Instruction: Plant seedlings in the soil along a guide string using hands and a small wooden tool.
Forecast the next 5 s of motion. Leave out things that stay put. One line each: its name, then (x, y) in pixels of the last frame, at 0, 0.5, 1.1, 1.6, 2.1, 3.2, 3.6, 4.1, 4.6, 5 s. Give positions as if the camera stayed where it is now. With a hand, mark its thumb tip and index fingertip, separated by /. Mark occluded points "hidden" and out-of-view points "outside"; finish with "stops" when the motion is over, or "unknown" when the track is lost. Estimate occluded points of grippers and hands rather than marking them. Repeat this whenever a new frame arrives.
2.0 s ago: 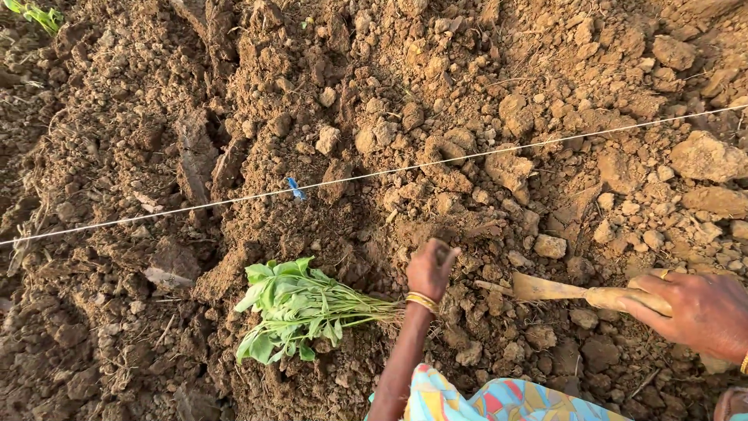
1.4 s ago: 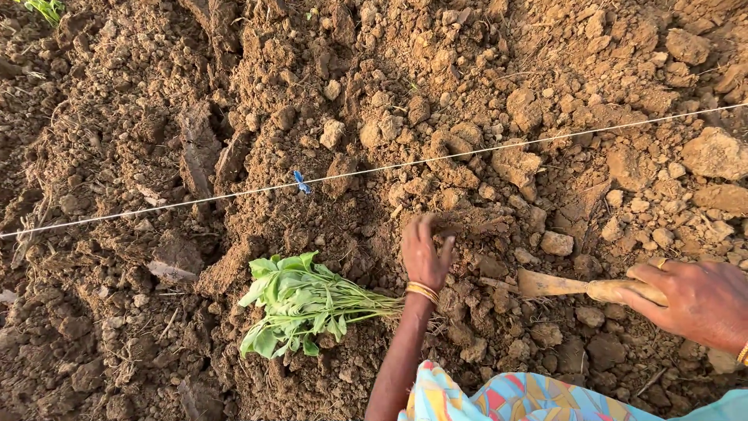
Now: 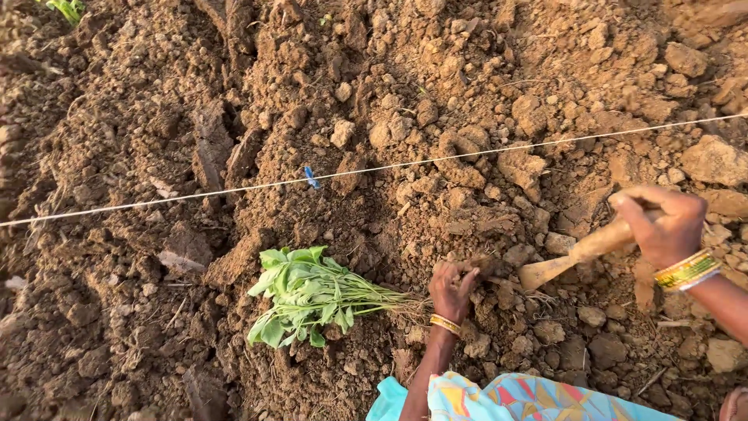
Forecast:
wooden-handled digging tool: (584, 250) (520, 240) (315, 173) (312, 167) (324, 179) (338, 189) (324, 182) (396, 223) (406, 226) (391, 190)
left hand: (471, 269)/(466, 270) (383, 323)/(378, 327) (390, 339)/(386, 338) (390, 337)/(385, 337) (390, 337)/(384, 335) (392, 337)/(385, 335) (392, 338)/(384, 338) (386, 334)/(379, 332) (378, 310)/(374, 315) (336, 222)/(343, 218)
right hand: (621, 205)/(621, 201) (518, 187)/(502, 200) (305, 165)/(311, 165) (299, 151)/(309, 159) (313, 193)/(324, 191) (333, 186)/(339, 188) (314, 169)/(320, 176) (416, 202)/(417, 207) (430, 222)/(417, 218) (394, 187)/(399, 184)

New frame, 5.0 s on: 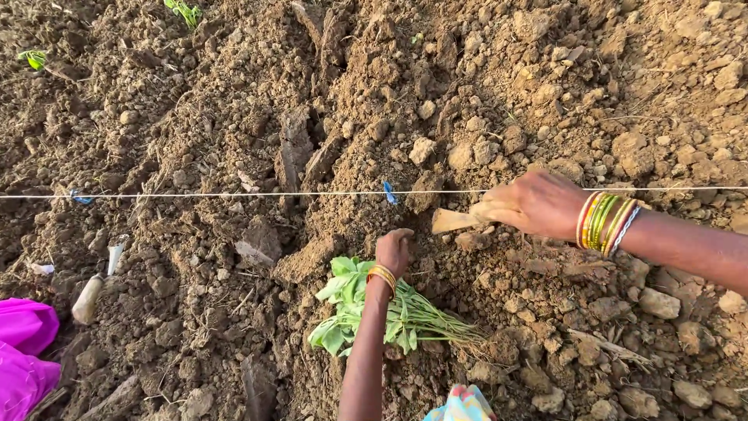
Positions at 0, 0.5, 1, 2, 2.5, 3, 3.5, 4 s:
wooden-handled digging tool: (479, 218) (456, 252) (459, 251) (462, 261) (523, 262) (453, 239) (460, 249) (571, 294)
left hand: (405, 239)/(412, 236) (424, 238)/(414, 228) (423, 238)/(413, 232) (429, 240)/(420, 231) (447, 237)/(447, 240) (431, 231)/(417, 223) (427, 236)/(418, 231) (482, 258)/(464, 244)
right hand: (485, 216)/(487, 213) (477, 262)/(477, 253) (474, 270)/(468, 249) (494, 297)/(486, 277) (591, 300)/(552, 260) (487, 269)/(468, 246) (487, 279)/(480, 250) (637, 350)/(614, 302)

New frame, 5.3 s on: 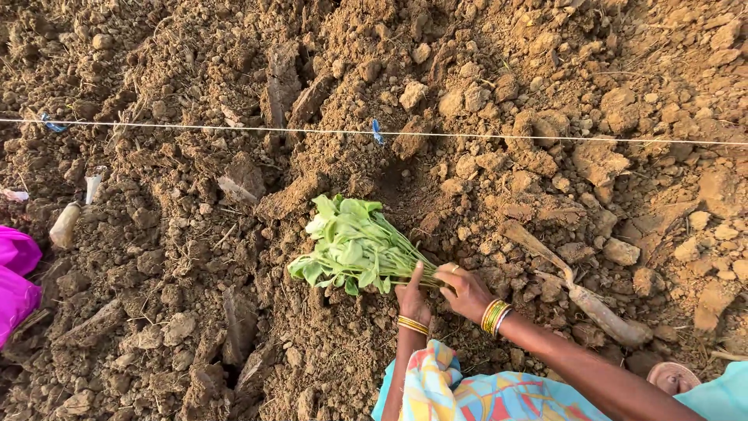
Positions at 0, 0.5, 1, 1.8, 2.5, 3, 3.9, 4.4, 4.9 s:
large bundle of seedlings: (360, 248) (358, 264) (371, 273) (376, 273) stops
small bunch of seedlings: hidden hidden (410, 260) (423, 278) (431, 247) (431, 246) (481, 185) (439, 218) (419, 243)
left hand: (420, 265)/(412, 266) (412, 281)/(407, 274) (421, 287)/(417, 279) (435, 294)/(423, 289) (440, 297)/(431, 285) (438, 295)/(434, 287) (434, 298)/(430, 291) (433, 298)/(433, 280) (437, 306)/(424, 280)
right hand: (443, 288)/(438, 272) (443, 269)/(437, 261) (446, 277)/(433, 271) (476, 301)/(463, 289) (485, 285)/(478, 288) (484, 288)/(477, 292) (526, 258)/(513, 256) (497, 280)/(486, 281) (469, 298)/(463, 302)

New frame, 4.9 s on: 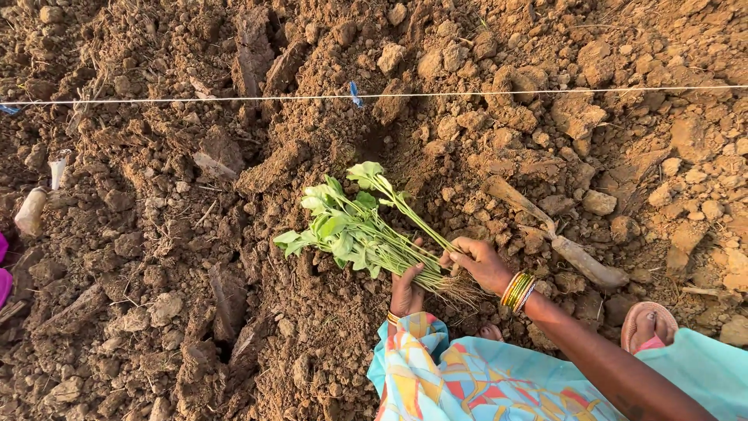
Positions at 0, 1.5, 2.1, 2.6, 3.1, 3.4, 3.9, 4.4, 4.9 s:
large bundle of seedlings: (360, 237) (367, 235) (318, 272) (316, 297) (318, 301) (315, 295) stops
small bunch of seedlings: (400, 205) (409, 228) (454, 168) (447, 173) (444, 168) (437, 164) (438, 134) (464, 138) (462, 140)
left hand: (421, 265)/(406, 242) (435, 262)/(425, 248) (388, 287)/(387, 280) (372, 290)/(376, 301) (374, 298)/(335, 306) (443, 236)/(440, 223) (478, 186)/(470, 197) (490, 191)/(487, 195) (490, 200)/(480, 208)
right hand: (451, 254)/(445, 259) (449, 268)/(443, 268) (500, 222)/(496, 217) (495, 229)/(491, 220) (494, 228)/(490, 222) (486, 230)/(477, 225) (496, 221)/(475, 216) (499, 222)/(481, 215) (495, 227)/(478, 226)

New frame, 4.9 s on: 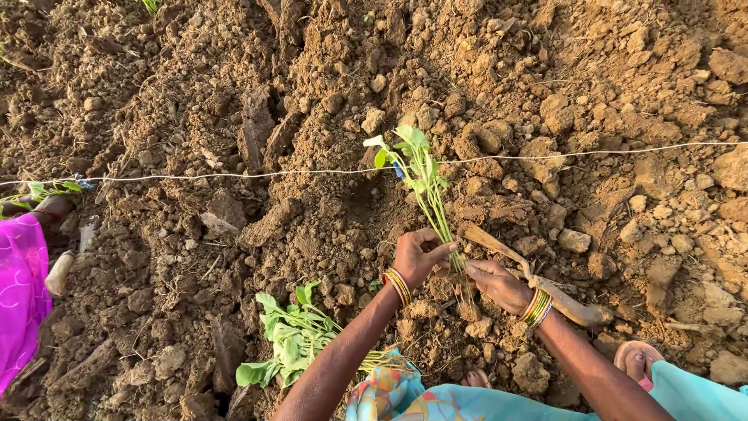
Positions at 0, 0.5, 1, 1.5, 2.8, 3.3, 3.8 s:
small bunch of seedlings: (428, 191) (434, 182) (418, 188) (430, 195) (406, 234) (402, 245) (399, 243)
left hand: (452, 245)/(445, 252) (455, 251)/(452, 253) (462, 257)/(461, 247) (461, 266)/(457, 262) (454, 297)/(452, 294) (451, 306)/(449, 302) (449, 304)/(448, 301)
right hand: (469, 269)/(455, 268) (470, 268)/(451, 269) (460, 268)/(452, 260) (457, 277)/(448, 267) (452, 308)/(449, 300) (450, 316)/(451, 311) (452, 318)/(451, 302)

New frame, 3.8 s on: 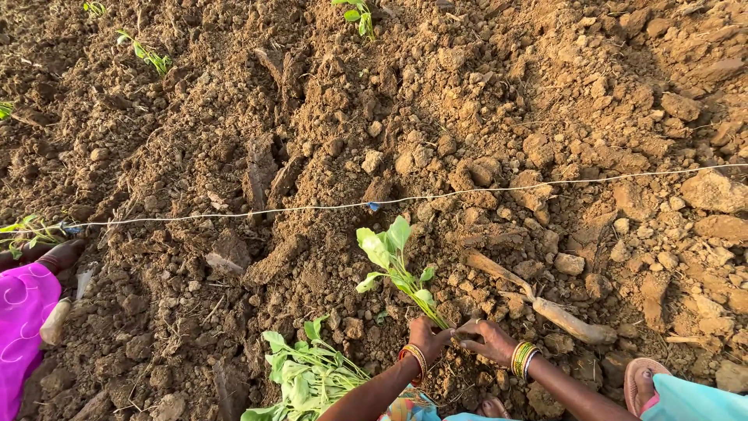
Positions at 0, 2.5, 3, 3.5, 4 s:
wooden-handled digging tool: (533, 299) (533, 299) (533, 299) (533, 299) (517, 289)
small bunch of seedlings: (401, 274) (393, 270) (392, 278) (384, 275) (363, 272)
left hand: (454, 332)/(453, 328) (447, 333)/(439, 327) (446, 332)/(439, 325) (441, 328)/(433, 321) (430, 314)/(417, 310)

